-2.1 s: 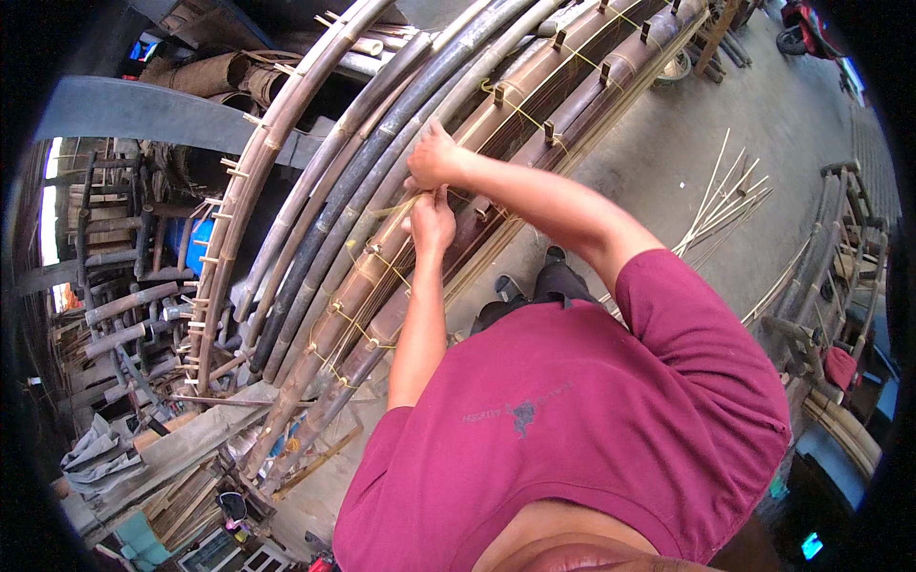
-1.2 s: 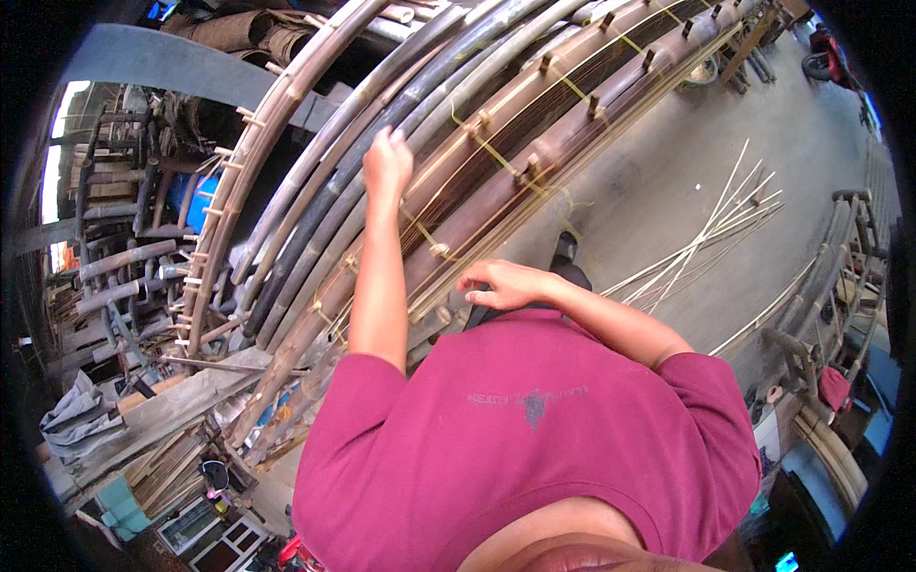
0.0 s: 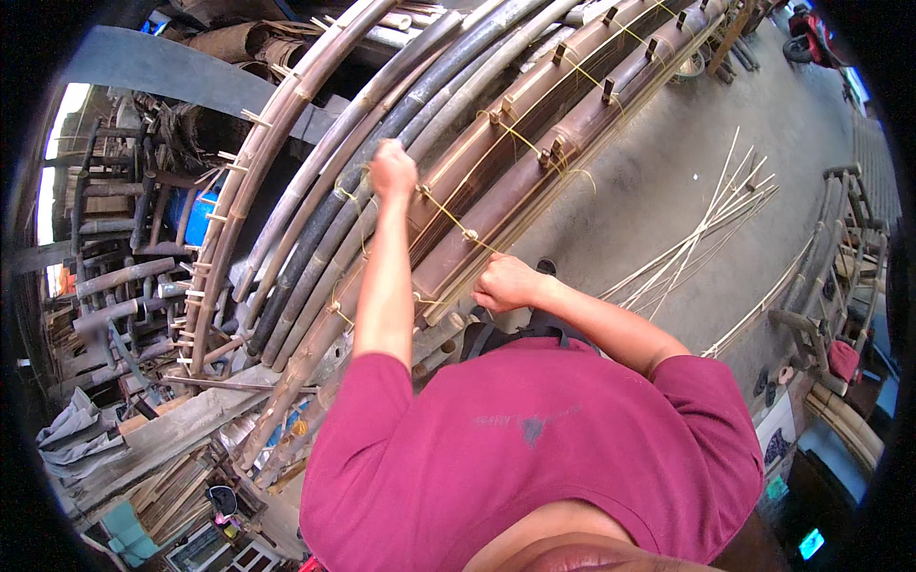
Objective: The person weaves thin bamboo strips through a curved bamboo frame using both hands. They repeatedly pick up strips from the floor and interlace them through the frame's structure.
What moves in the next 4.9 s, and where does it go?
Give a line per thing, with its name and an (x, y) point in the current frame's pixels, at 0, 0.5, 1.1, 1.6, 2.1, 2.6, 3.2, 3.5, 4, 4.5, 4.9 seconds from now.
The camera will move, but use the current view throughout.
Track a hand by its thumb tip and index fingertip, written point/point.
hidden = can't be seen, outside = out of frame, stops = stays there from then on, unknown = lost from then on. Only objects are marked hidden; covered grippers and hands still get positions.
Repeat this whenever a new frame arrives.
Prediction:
thin bamboo strip: hidden hidden hidden hidden hidden hidden hidden hidden (698, 278) (695, 284) (757, 269)
yellow cord: (421, 297) (370, 301) (353, 288) (388, 277) (406, 264) (406, 264) (406, 264) hidden hidden hidden hidden
yellow cord: (343, 315) (343, 315) (343, 315) (343, 315) (321, 372) (277, 396) (365, 358) hidden hidden hidden hidden
left hand: (398, 144)/(401, 146) (363, 263)/(348, 255) (396, 267)/(397, 262) (337, 201)/(344, 199) (368, 321)/(368, 316) (356, 320)/(359, 313) (343, 248)/(343, 239) (466, 184)/(462, 162) (602, 262)/(603, 250) (611, 242)/(609, 231) (610, 235)/(597, 231)
right hand: (476, 299)/(492, 295) (449, 286)/(436, 296) (324, 246)/(349, 266) (429, 337)/(441, 331) (406, 309)/(394, 318) (290, 317)/(318, 327) (466, 285)/(467, 312) (638, 290)/(631, 300) (642, 303)/(638, 306) (650, 310)/(648, 313) (708, 306)/(707, 309)

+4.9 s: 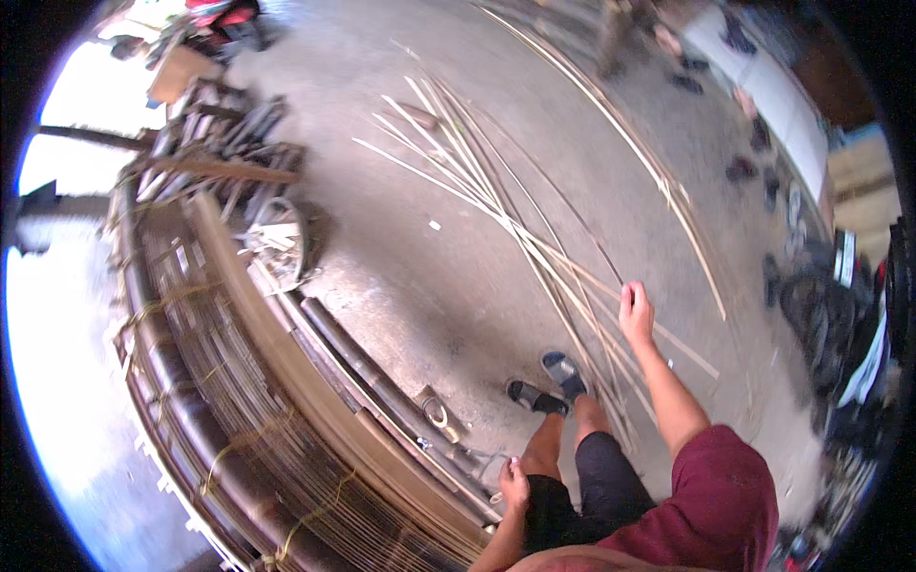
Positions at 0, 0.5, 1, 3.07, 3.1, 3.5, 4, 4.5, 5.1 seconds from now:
thin bamboo strip: (572, 214) (159, 477) outside (138, 304) (141, 305) (145, 364) stops
yellow cord: hidden hidden hidden (104, 254) (111, 243) (110, 222) stops
left hand: (517, 457)/(512, 454) (351, 515)/(330, 494) outside (129, 241)/(133, 246) (131, 241)/(136, 246) (122, 241)/(128, 241) (127, 209)/(130, 218) (123, 202)/(128, 205) (123, 250)/(126, 254)
right hand: (627, 289)/(630, 286) (222, 435)/(215, 428) outside (105, 277)/(115, 272) (108, 276)/(118, 268) (132, 215)/(143, 203) (149, 169)/(153, 179) (104, 232)/(115, 225) (140, 184)/(146, 179)

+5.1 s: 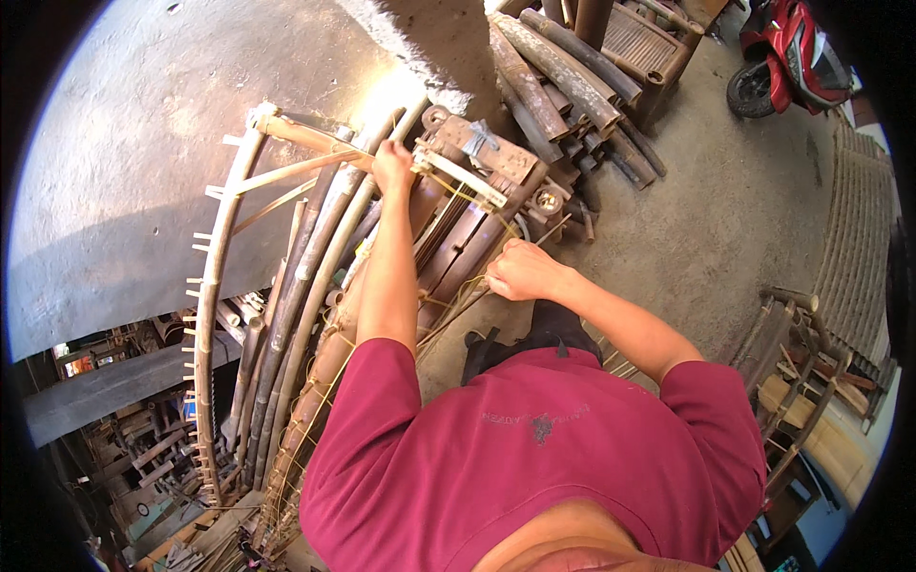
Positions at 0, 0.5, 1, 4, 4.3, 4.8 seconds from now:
yellow cord: (343, 340) (360, 344) (350, 350) (327, 388) stops
left hand: (396, 144)/(394, 146) (372, 338)/(363, 328) (360, 335)/(359, 331) outside (302, 413)/(295, 398) (331, 376)/(331, 367)
right hand: (493, 280)/(504, 278) (385, 347)/(372, 346) (345, 392)/(368, 389) outside (369, 425)/(367, 426) (287, 372)/(299, 360)

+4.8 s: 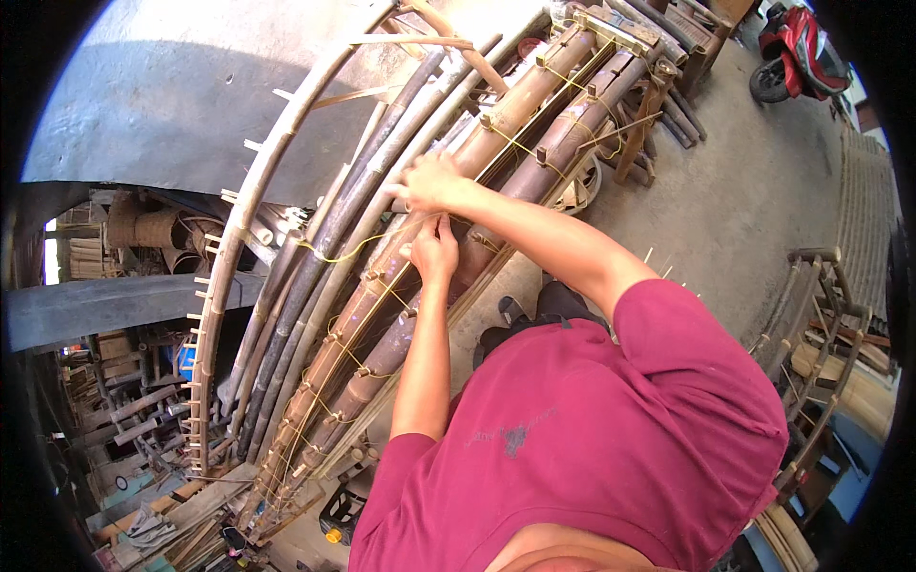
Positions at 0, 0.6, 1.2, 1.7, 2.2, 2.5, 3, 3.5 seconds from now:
yellow cord: (429, 214) (448, 226) (380, 289) (405, 307) (392, 298) stops
yellow cord: (392, 292) (392, 292) (392, 292) (392, 292) (364, 365) (347, 366) (337, 377) (351, 362)
left hand: (444, 218)/(440, 214) (385, 168)/(387, 171) (405, 292)/(395, 284) (387, 288)/(391, 285) (352, 242)/(346, 235) (361, 341)/(356, 333) (350, 345)/(352, 340) (321, 291)/(320, 284)
right hand: (391, 200)/(403, 197) (475, 305)/(492, 301) (360, 305)/(357, 320) (419, 364)/(442, 359) (401, 406)/(400, 392) (357, 361)/(350, 364) (346, 409)/(366, 406) (375, 422)/(389, 416)

